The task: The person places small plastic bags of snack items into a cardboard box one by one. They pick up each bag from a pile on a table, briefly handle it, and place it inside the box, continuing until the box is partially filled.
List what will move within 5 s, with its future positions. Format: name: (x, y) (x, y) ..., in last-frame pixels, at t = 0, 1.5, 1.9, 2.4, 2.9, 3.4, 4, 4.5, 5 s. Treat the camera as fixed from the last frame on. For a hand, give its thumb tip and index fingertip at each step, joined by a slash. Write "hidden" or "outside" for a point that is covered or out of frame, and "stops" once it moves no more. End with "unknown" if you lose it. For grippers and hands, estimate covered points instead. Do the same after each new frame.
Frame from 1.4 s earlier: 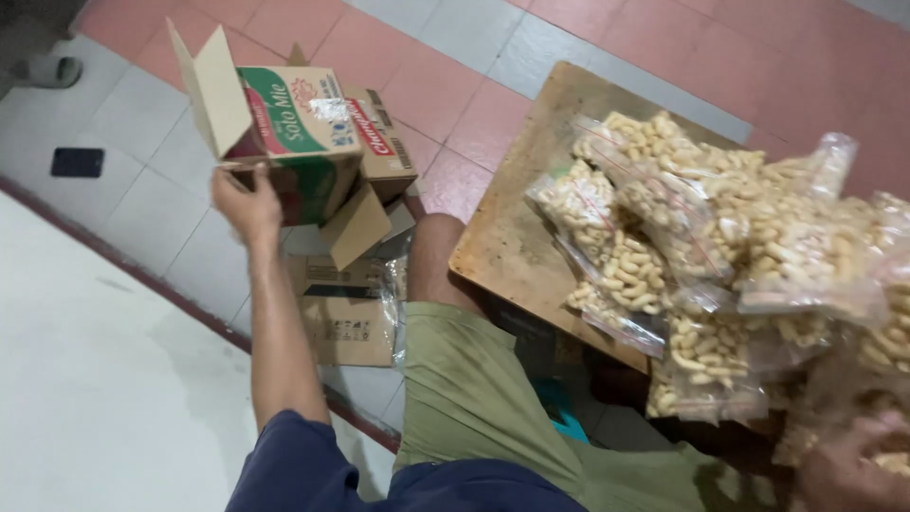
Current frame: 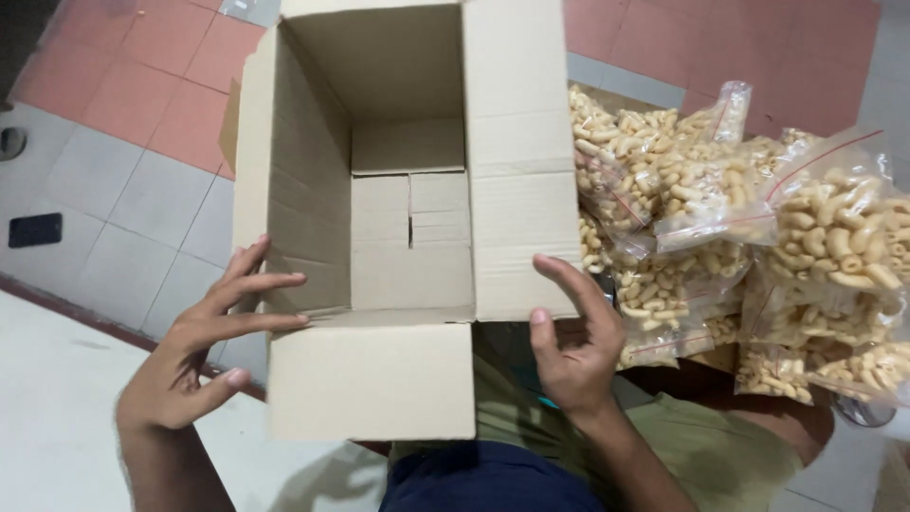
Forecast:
open Soto Mie cardboard box: (405, 199) (441, 172) (442, 199) (421, 199) (428, 176) (425, 187) (432, 182) (430, 185) (404, 199)
small clear bag of snacks: (711, 192) (711, 192) (711, 192) (711, 192) (720, 190) (758, 189) (795, 269) (809, 297) (562, 214)
left hand: (251, 371)/(306, 324) (385, 322)/(370, 313) (376, 336)/(365, 315) (381, 317)/(370, 283) (424, 328)/(430, 321) (430, 347)/(427, 317) (436, 328)/(416, 321) (431, 326)/(412, 313) (419, 302)/(410, 256)
right hand: (543, 306)/(544, 263) (539, 320)/(552, 251) (545, 333)/(560, 268) (694, 250)/(700, 216) (715, 234)/(735, 197) (777, 215)/(789, 213) (826, 313)/(868, 291) (853, 340)/(875, 316) (607, 223)/(632, 193)

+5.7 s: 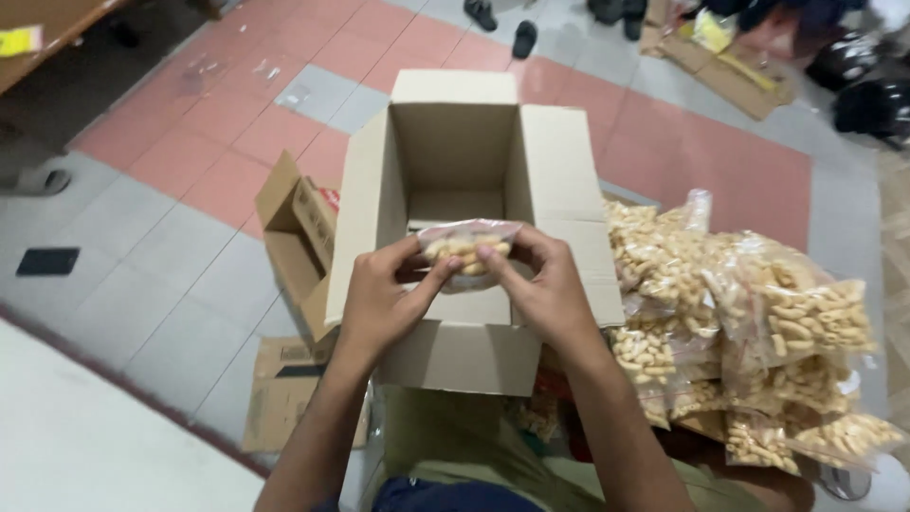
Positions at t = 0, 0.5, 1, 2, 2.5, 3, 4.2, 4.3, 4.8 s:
left hand: (460, 259)/(450, 246) (455, 256)/(451, 224) (457, 262)/(435, 198) (435, 238)/(439, 230) (439, 253)/(406, 217) (471, 298)/(452, 234) (457, 284)/(450, 222) (457, 284)/(450, 223) (432, 262)/(408, 215)
right hand: (473, 253)/(469, 234) (474, 253)/(525, 168) (485, 229)/(505, 181) (449, 316)/(461, 218) (457, 297)/(465, 234) (470, 286)/(483, 234) (473, 277)/(467, 219) (471, 277)/(465, 219) (475, 267)/(484, 214)

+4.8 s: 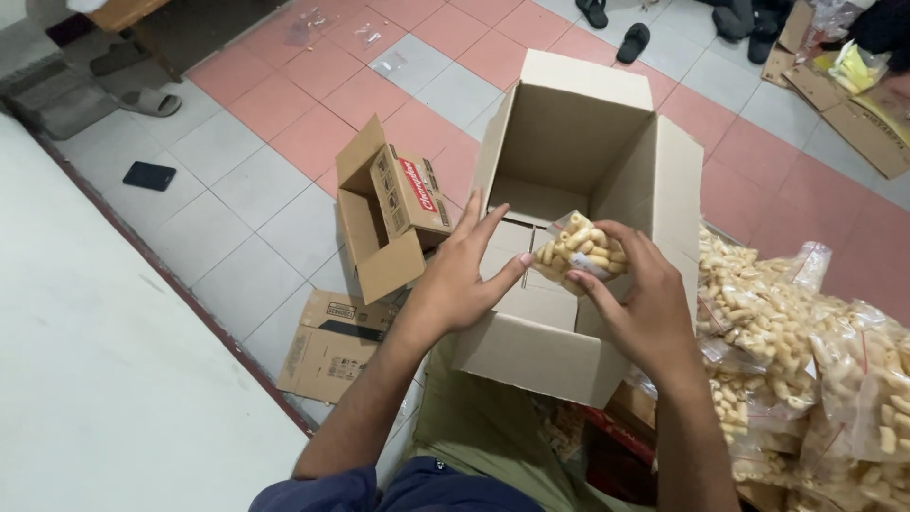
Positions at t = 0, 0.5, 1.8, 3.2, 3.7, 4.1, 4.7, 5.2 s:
open Soto Mie cardboard box: (569, 225) (570, 218) (574, 225) (600, 218) (607, 224) stops
small clear bag of snacks: (580, 252) (577, 236) (574, 306) stops
small clear bag of snacks: (803, 272) (803, 272) (803, 272) (803, 272) (803, 272) (803, 272) (827, 288) (889, 237)
left hand: (529, 263)/(509, 210) (517, 267)/(502, 198) (515, 263)/(501, 197) (518, 244)/(523, 184) (524, 244)/(535, 195) (531, 242)/(539, 206) stops
right hand: (568, 278)/(591, 226) (575, 264)/(579, 211) (535, 246)/(529, 221) (576, 276)/(569, 248) (603, 269)/(594, 246) (897, 172)/(878, 167) (830, 270)/(825, 275) outside

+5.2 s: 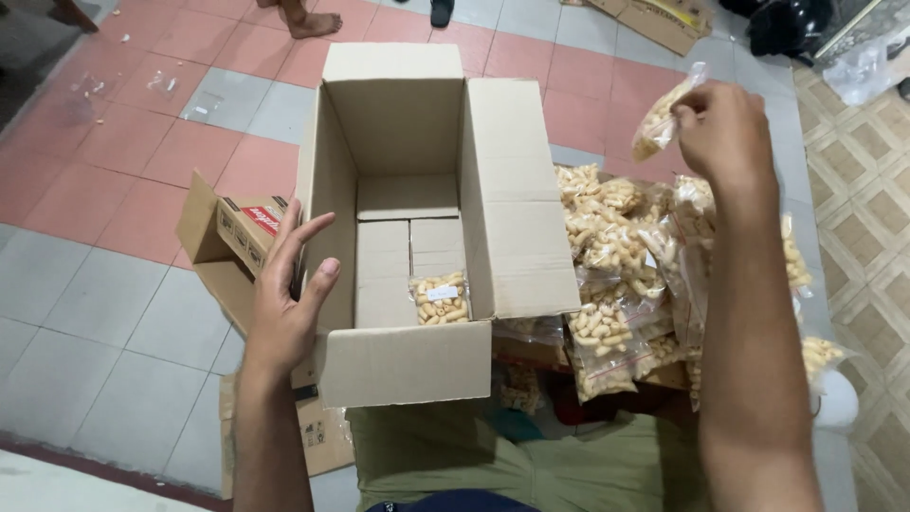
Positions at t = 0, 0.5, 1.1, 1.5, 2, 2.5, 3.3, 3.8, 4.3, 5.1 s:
small clear bag of snacks: (664, 117) (625, 268) (471, 332) (489, 321) (491, 324) (500, 315) (493, 360) (483, 364) (478, 368) (528, 341)
left hand: (334, 261)/(335, 220) (323, 285)/(330, 259) (468, 373)/(454, 306) (475, 366)/(458, 301) (467, 361)/(453, 315) (464, 321)/(467, 312) (442, 356)/(462, 378) (426, 322)/(456, 359) (415, 326)/(437, 341) (509, 413)/(485, 306)
right hand: (679, 108)/(674, 108) (654, 268)/(663, 256) (501, 360)/(519, 344) (496, 333)/(508, 290) (504, 334)/(512, 306) (527, 313)/(531, 289) (534, 357)/(576, 337) (486, 421)/(490, 346) (450, 389)/(484, 351) (539, 379)/(566, 297)

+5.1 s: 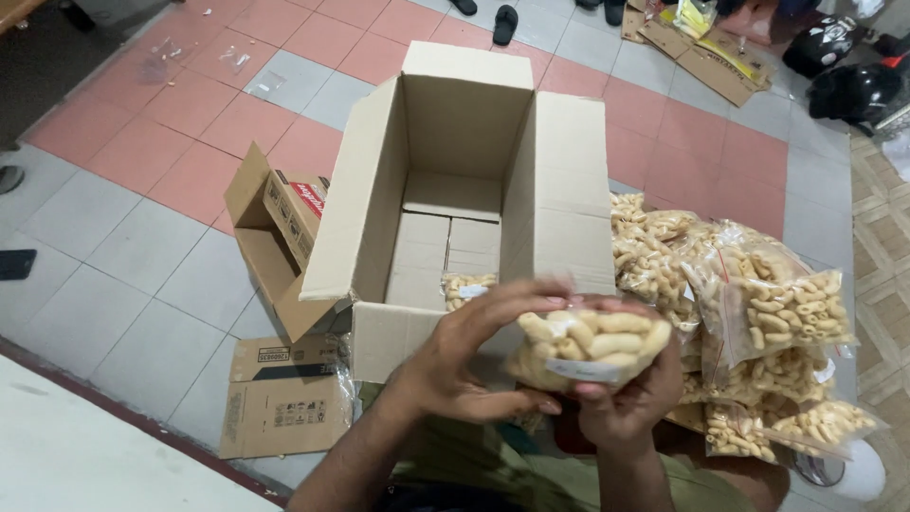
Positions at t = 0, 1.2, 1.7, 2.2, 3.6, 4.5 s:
open Soto Mie cardboard box: (455, 203) (455, 203) (437, 194) (435, 185) (474, 192) (493, 195)
small clear bag of snacks: (586, 346) (492, 308) (479, 150) (405, 286) (432, 278) (432, 278)
left hand: (554, 412)/(553, 305) (478, 315)/(482, 278) (426, 299)/(413, 295) (407, 295)/(400, 311) (437, 267)/(416, 282) (415, 272)/(401, 295)
right hand: (586, 386)/(620, 313) (510, 307)/(493, 272) (495, 182)/(488, 121) (403, 289)/(398, 270) (525, 253)/(502, 234) (763, 313)/(801, 306)

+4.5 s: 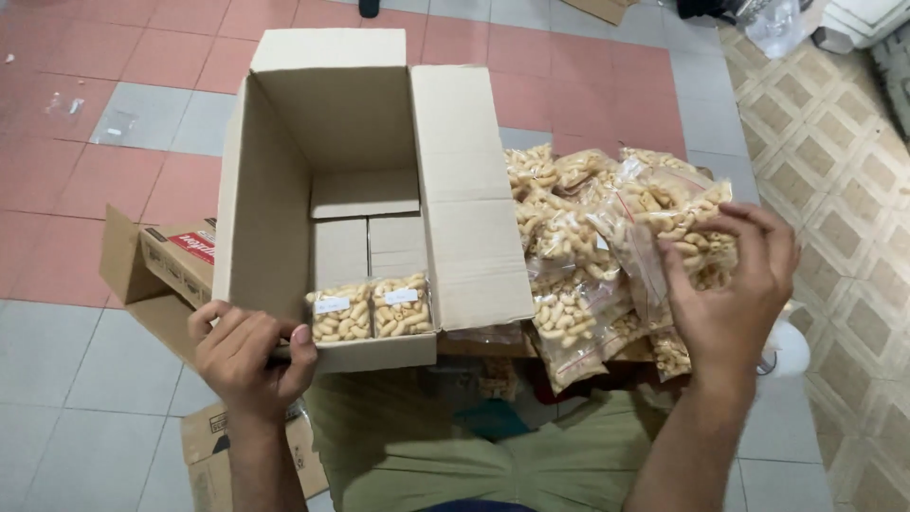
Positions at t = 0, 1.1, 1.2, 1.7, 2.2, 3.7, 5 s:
open Soto Mie cardboard box: (355, 206) (331, 217) (327, 217) stops
larger clear bag of snacks: (685, 228) (678, 316) (658, 329) (522, 406) (507, 380) (469, 393) (498, 356)
left hand: (293, 320)/(291, 347) (314, 323)/(308, 332) (320, 333)/(311, 334) (496, 423)/(480, 360) (470, 386)/(463, 364) (430, 348)/(442, 366) (521, 388)/(477, 297)
right hand: (663, 244)/(694, 228) (773, 290)/(733, 300) (748, 291)/(743, 287) (584, 364)/(645, 325) (544, 384)/(635, 326) (459, 408)/(483, 351) (561, 363)/(557, 297)

